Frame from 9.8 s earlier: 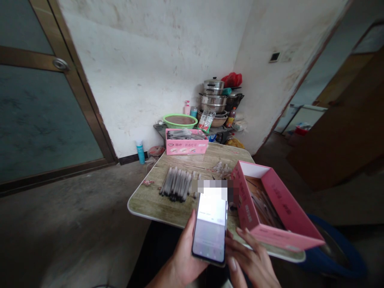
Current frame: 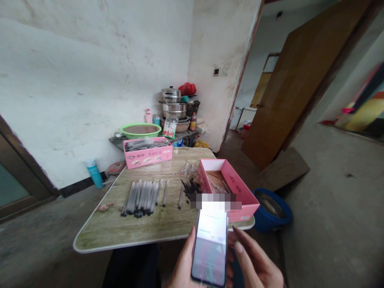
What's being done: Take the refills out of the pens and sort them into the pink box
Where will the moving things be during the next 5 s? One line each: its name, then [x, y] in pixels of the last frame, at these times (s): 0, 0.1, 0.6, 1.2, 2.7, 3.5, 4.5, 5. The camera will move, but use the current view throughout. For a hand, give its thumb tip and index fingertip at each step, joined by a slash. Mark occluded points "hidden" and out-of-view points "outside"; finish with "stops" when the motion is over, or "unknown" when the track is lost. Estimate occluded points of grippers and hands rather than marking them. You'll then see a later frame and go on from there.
black smartphone: [211, 245] [211, 246] [208, 244] [182, 228] [189, 232] [193, 233] [190, 236] [192, 237]
left hand: [195, 226]/[230, 252] [196, 228]/[231, 255] [192, 226]/[228, 255] [168, 215]/[198, 223] [175, 220]/[205, 229] [179, 222]/[208, 230] stops
right hand: [238, 243]/[234, 228] [238, 241]/[235, 225] [230, 237]/[232, 215] [205, 227]/[206, 211] [210, 239]/[208, 222] unknown

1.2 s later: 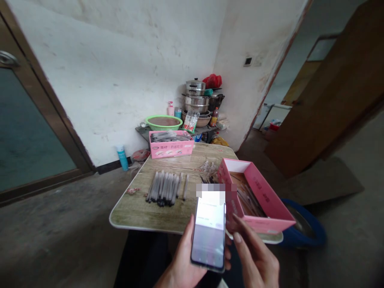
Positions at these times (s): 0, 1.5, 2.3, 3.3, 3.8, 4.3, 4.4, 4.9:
black smartphone: [209, 231] [216, 238] [221, 240] [218, 242] [220, 244] [221, 248] stops
left hand: [195, 214]/[228, 231] [201, 221]/[235, 239] [206, 224]/[238, 241] [202, 223]/[237, 244] [205, 224]/[239, 243] [206, 228]/[243, 253] [207, 229]/[245, 260] [210, 229]/[236, 233]
right hand: [236, 237]/[235, 220] [242, 253]/[239, 232] unknown

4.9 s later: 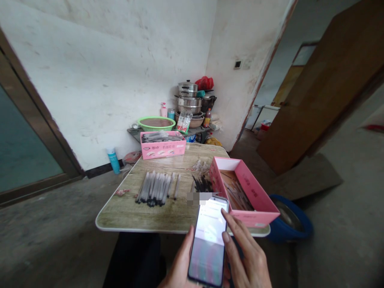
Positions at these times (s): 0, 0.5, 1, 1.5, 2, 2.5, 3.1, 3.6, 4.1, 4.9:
left hand: [196, 224]/[222, 227] [194, 225]/[225, 231] [196, 223]/[226, 230] [195, 223]/[224, 230] [198, 222]/[222, 224] [197, 223]/[228, 235] [194, 225]/[231, 252] [195, 223]/[229, 243] [192, 223]/[224, 239] [193, 223]/[220, 228]

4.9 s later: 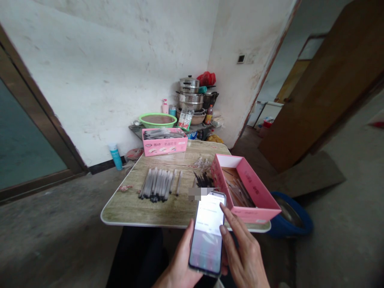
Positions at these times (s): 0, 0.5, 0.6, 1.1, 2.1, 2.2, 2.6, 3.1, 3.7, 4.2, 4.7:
left hand: [196, 218]/[222, 224] [195, 218]/[226, 230] [194, 218]/[226, 232] [193, 217]/[224, 235] [195, 218]/[223, 225] [195, 218]/[224, 229] [192, 216]/[223, 231] [195, 219]/[223, 229] [196, 221]/[217, 219] [196, 222]/[217, 220] [192, 219]/[222, 237]
right hand: [224, 230]/[222, 207] [228, 228]/[226, 206] [229, 227]/[227, 206] [231, 228]/[228, 209] [224, 227]/[223, 206] [225, 226]/[223, 205] [234, 227]/[234, 210] [229, 234]/[226, 214] [226, 228]/[222, 207] [226, 228]/[221, 207] [235, 238]/[232, 217]

